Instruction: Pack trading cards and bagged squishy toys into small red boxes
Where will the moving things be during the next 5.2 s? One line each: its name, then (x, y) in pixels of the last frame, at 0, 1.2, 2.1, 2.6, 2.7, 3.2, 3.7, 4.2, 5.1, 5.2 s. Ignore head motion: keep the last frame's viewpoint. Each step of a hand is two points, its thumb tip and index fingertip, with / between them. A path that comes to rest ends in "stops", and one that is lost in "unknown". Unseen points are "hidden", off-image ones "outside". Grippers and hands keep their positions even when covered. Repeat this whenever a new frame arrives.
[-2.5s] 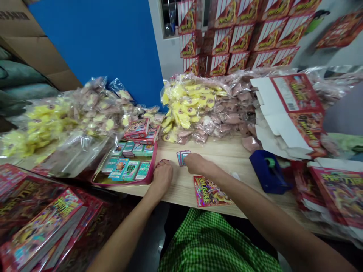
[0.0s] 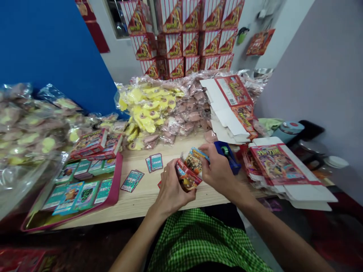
small red printed box: (186, 177) (174, 194) (171, 207) (179, 196) (180, 197) (177, 181) (173, 184) (172, 183) (175, 186) (177, 184)
bagged pinkish-brown squishy toy: hidden (184, 134) (188, 158) (195, 166) (191, 174) hidden hidden hidden hidden hidden
left hand: (191, 188)/(179, 160) (169, 170)/(170, 175) (175, 187)/(168, 172) (181, 186)/(172, 162) (183, 186)/(175, 162) (169, 173)/(163, 159) (158, 181)/(161, 174) (166, 190)/(159, 176) (168, 195)/(175, 187) (168, 190)/(175, 183)
right hand: (204, 159)/(197, 151) (185, 131)/(183, 132) (198, 155)/(193, 150) (206, 159)/(200, 165) (203, 163)/(191, 167) (196, 175)/(187, 172) (192, 180)/(182, 177) (191, 191)/(183, 187) (197, 187)/(187, 189) (206, 179)/(197, 175)

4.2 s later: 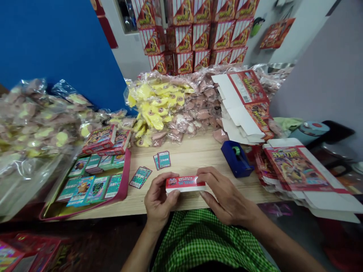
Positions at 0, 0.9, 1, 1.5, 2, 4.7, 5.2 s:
small red printed box: (185, 184) (185, 187) (184, 184) (189, 175) (191, 172) (94, 136) (94, 136)
small red printed box: hidden hidden hidden (302, 165) (302, 165) (205, 200) (196, 193)
left hand: (178, 190)/(171, 175) (179, 194)/(188, 188) (180, 189)/(188, 183) (186, 174)/(190, 171) (187, 178)/(191, 176) unknown
right hand: (205, 192)/(196, 187) (210, 189)/(200, 190) (220, 181)/(211, 176) (243, 165)/(242, 163) unknown

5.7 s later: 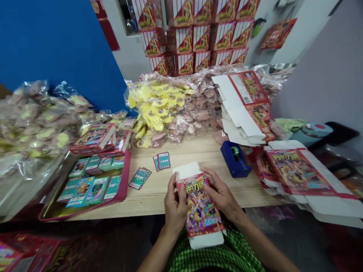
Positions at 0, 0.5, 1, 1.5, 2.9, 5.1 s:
small red printed box: (199, 206) (201, 224) (199, 231) (199, 237) (195, 176) (173, 193)
left hand: (183, 187)/(176, 176) (185, 197)/(183, 193) (187, 199)/(187, 194) (185, 214)/(190, 209) (185, 183)/(188, 180) (184, 184)/(179, 163)
right hand: (203, 184)/(198, 173) (206, 193)/(204, 193) (204, 196)/(206, 199) (202, 206)/(203, 214) (229, 181)/(229, 184) (194, 168)/(188, 170)

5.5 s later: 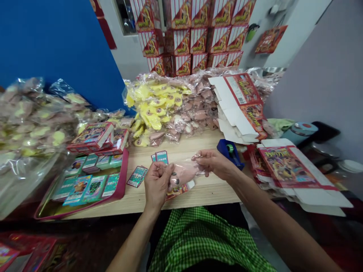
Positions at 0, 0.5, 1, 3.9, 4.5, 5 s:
small red printed box: (177, 187) (176, 182) hidden (196, 180) (193, 185) (184, 163)
bagged pinkish-brown squishy toy: (184, 172) (197, 166) hidden hidden hidden hidden
left hand: (173, 163)/(166, 167) (177, 197)/(172, 169) unknown
right hand: (195, 162)/(194, 161) (208, 158)/(207, 156) (203, 159)/(199, 154) unknown

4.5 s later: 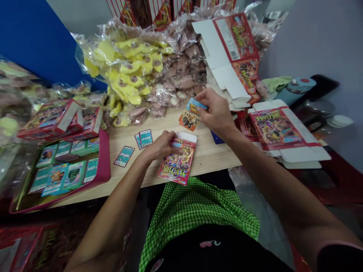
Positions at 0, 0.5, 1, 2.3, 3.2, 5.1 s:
small red printed box: (178, 159) (162, 136) (166, 139) (175, 140) (188, 138) (11, 112)
left hand: (182, 152)/(178, 143) (162, 135)/(159, 137) (156, 139)/(159, 138) (166, 145)/(170, 139) (179, 144)/(185, 139) outside
right hand: (200, 109)/(194, 101) (183, 129)/(176, 121) (183, 130)/(178, 129) (202, 133)/(194, 133) (226, 140)/(229, 145) unknown

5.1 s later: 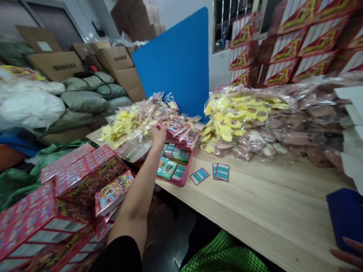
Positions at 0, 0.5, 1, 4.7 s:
small red printed box: (173, 126) (181, 126) (181, 128) hidden
left hand: (167, 124)/(166, 125) (175, 127)/(172, 128) unknown

